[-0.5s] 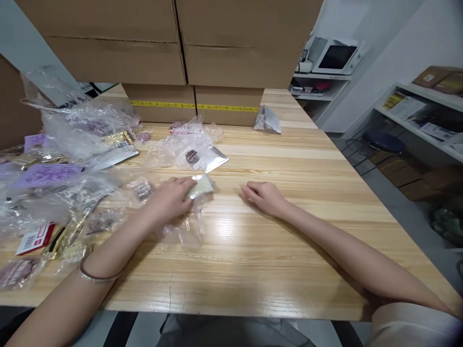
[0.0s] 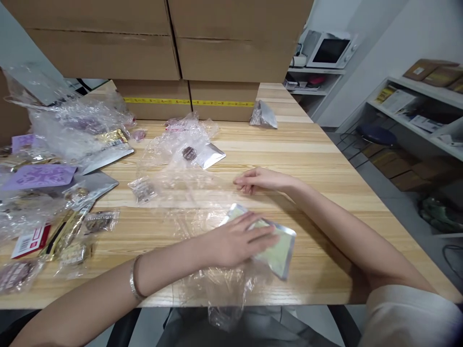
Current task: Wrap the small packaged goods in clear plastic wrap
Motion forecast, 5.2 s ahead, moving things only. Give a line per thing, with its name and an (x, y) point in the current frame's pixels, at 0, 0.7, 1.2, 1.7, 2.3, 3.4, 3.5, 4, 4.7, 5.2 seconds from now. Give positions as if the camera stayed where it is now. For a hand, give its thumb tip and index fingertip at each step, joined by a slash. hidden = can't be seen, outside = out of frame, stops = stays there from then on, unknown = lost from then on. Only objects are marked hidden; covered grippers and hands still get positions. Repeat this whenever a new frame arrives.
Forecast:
green and silver foil pouch: (263, 241) (232, 190) (247, 208) (247, 208) (247, 208) (247, 208) (247, 208) (243, 209) (242, 209) (245, 196)
green and silver foil pouch: (209, 155) (209, 155) (209, 155) (193, 148) (269, 85) (243, 194) (243, 194) (240, 194) (240, 195) (245, 196)
clear plastic wrap sheet: (217, 265) (238, 220) (241, 232) (241, 232) (241, 232) (247, 229) (248, 227) (243, 183) stops
clear plastic wrap sheet: (176, 147) (176, 147) (176, 147) (157, 143) (157, 147) stops
round dark wrapped snack: (189, 153) (189, 153) (189, 153) (166, 154) stops
left hand: (251, 247)/(275, 237) (237, 203)/(249, 179) (220, 180)/(227, 164) (177, 163)/(171, 155) (216, 178)/(210, 186) (236, 215)/(247, 197) (223, 209)/(238, 198) (216, 203)/(221, 202) (221, 217)/(240, 200) (217, 198)/(222, 198)
right hand: (237, 187)/(237, 190) (271, 172)/(281, 172) (264, 159)/(259, 153) (204, 161)/(208, 159) (262, 120)/(248, 122) (296, 250)/(291, 250) (295, 241)/(293, 241) (269, 179)/(272, 191) (263, 217)/(245, 193) (276, 200)/(274, 210)

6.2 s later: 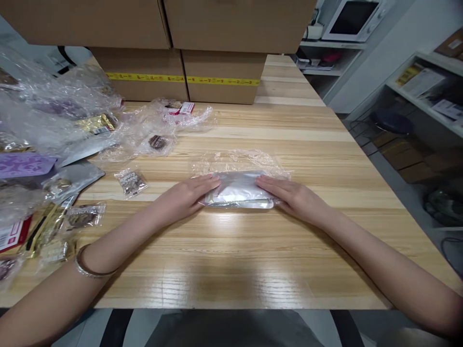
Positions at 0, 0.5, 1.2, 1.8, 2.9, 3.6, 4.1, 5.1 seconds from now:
green and silver foil pouch: (237, 191) (244, 197) (244, 195) (238, 194) (246, 194) (265, 121) (271, 99) (275, 99)
green and silver foil pouch: (237, 195) (244, 193) (243, 192) (237, 191) (248, 192) (266, 118) (271, 99) (275, 99)
clear plastic wrap sheet: (241, 181) (249, 193) (249, 192) (235, 191) (245, 192) (265, 122) (271, 99) (275, 99)
clear plastic wrap sheet: (145, 133) (145, 133) (145, 133) (145, 133) (145, 133) (145, 133) (145, 133) (250, 181)
round dark wrapped snack: (158, 142) (158, 142) (158, 142) (158, 142) (158, 142) (158, 142) (158, 142) (256, 198)
left hand: (207, 198)/(223, 184) (214, 186)/(210, 173) (235, 225)/(244, 199) (229, 222)/(244, 199) (231, 218)/(246, 186) (203, 157)/(208, 160) (201, 161)/(205, 163) (244, 218)/(250, 215)
right hand: (273, 200)/(255, 185) (279, 184)/(285, 171) unknown

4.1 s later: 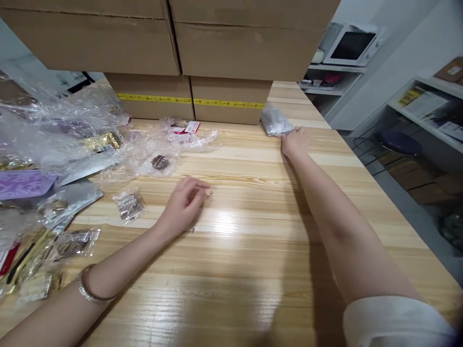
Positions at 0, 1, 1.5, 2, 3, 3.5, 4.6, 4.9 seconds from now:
clear plastic wrap sheet: (145, 155) (257, 224) (252, 227) (262, 192) (295, 210) (299, 264) (224, 189) (228, 209)
round dark wrapped snack: (160, 162) (262, 238) (240, 227) (237, 196) (188, 192) (230, 218) (179, 165) (195, 191)
left hand: (203, 188)/(207, 188) (249, 259)/(255, 255) (241, 236)/(238, 217) (227, 215)/(231, 207) (210, 203)/(220, 194) (248, 228)/(241, 223) (191, 170)/(183, 170) (168, 167)/(167, 158)

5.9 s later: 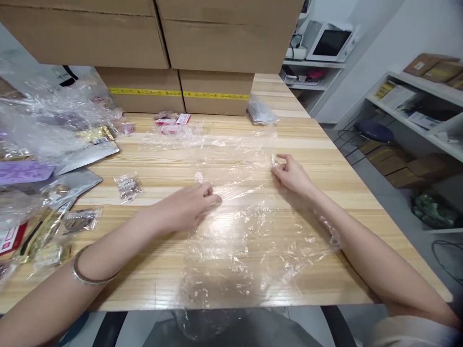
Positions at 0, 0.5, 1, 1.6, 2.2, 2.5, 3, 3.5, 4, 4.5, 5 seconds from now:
clear plastic wrap sheet: (242, 227) (226, 226) (226, 226) (226, 226) (226, 226) (226, 226) (227, 197) (223, 188) (227, 179) (229, 179) (233, 176)
round dark wrapped snack: (225, 217) (227, 207) (229, 198) (229, 197) (230, 197) (231, 198) (232, 199) (232, 199) (232, 199) (232, 199) (241, 181)
small clear packet of brown pieces: (128, 187) (128, 187) (177, 190) (226, 193) (246, 197) (248, 195) (250, 197) (250, 197) (250, 197) (250, 197) (261, 182)
left hand: (201, 211)/(219, 207) (242, 211)/(247, 179) (157, 174)/(135, 176) (234, 197)/(220, 179) (233, 211)/(232, 182) (230, 211)/(228, 195) (220, 250)/(225, 247) (198, 189)/(193, 177) (237, 219)/(241, 190) (197, 199)/(216, 185) (195, 173)/(189, 183)
right hand: (273, 167)/(274, 155) (241, 191)/(240, 170) (242, 190)/(239, 170) (254, 177)/(251, 156) (242, 205)/(250, 194) (241, 202)/(258, 201) (270, 248)/(251, 240) (264, 175)/(268, 178) (275, 169)/(275, 165) (268, 197)/(252, 178) (276, 175)/(270, 182)

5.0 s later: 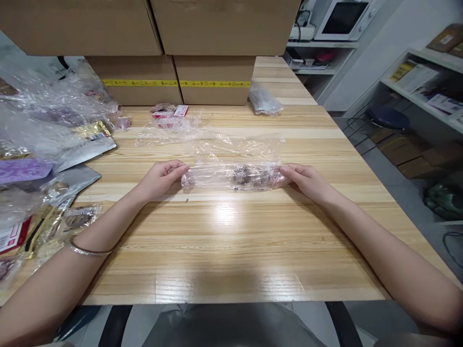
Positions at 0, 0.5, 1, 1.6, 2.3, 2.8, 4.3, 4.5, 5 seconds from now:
clear plastic wrap sheet: (233, 170) (235, 171) (234, 171) (236, 176) (234, 184) (237, 180) (240, 181) (241, 181) (271, 118)
round dark wrapped snack: (241, 175) (240, 180) (237, 174) (237, 180) (230, 182) (232, 181) hidden hidden hidden
small clear packet of brown pieces: (262, 176) (258, 182) (258, 175) (254, 180) (251, 184) (252, 184) hidden hidden hidden
left hand: (192, 168)/(187, 179) (199, 187)/(206, 165) (196, 173)/(196, 177) (209, 198)/(218, 184) (201, 186)/(206, 179) (229, 199)/(217, 181) (252, 206)/(250, 173) (248, 208)/(243, 178) (235, 205)/(257, 197)
right hand: (278, 168)/(272, 176) (276, 194)/(263, 171) (273, 174)/(268, 172) (277, 194)/(259, 176) (268, 181)/(265, 167) (255, 197)/(246, 178) (245, 208)/(235, 181) (253, 200)/(240, 179) (279, 112)/(273, 117)

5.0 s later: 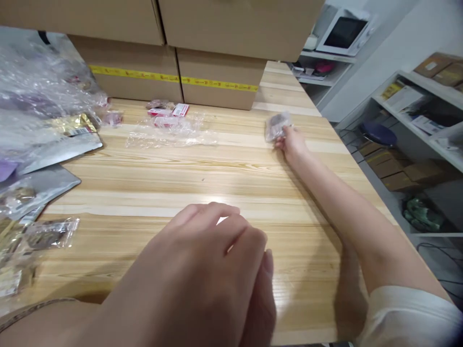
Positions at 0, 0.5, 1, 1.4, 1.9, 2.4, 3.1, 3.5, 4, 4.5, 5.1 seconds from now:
clear plastic wrap sheet: (277, 126) (266, 104) stops
clear plastic wrap sheet: (172, 131) (172, 131) (169, 135) (221, 191) (244, 204) (246, 200) (235, 180) (262, 179) (248, 196) stops
small red and white packet: (166, 122) (166, 122) (166, 122) (226, 177) (232, 188) (215, 213) (215, 213) (216, 207) (158, 171) (240, 184) (229, 186)
left hand: (265, 265)/(287, 243) (225, 230)/(246, 226) (220, 184)/(219, 192) (226, 171)/(216, 166) (234, 178)/(224, 197) (223, 166)/(230, 166) (176, 163)/(184, 163) (216, 216)/(225, 198) (172, 178)/(158, 159) (258, 186)/(240, 171) (187, 113)/(175, 108)
right hand: (286, 121)/(279, 126) (269, 105)/(271, 104) (203, 150)/(202, 150) (231, 223)/(227, 228) (259, 174)/(250, 169) (288, 154)/(250, 175) (306, 176)/(299, 153) (273, 195)/(276, 161) (237, 226)/(229, 199) (252, 202)/(249, 188) (248, 203)/(245, 183)

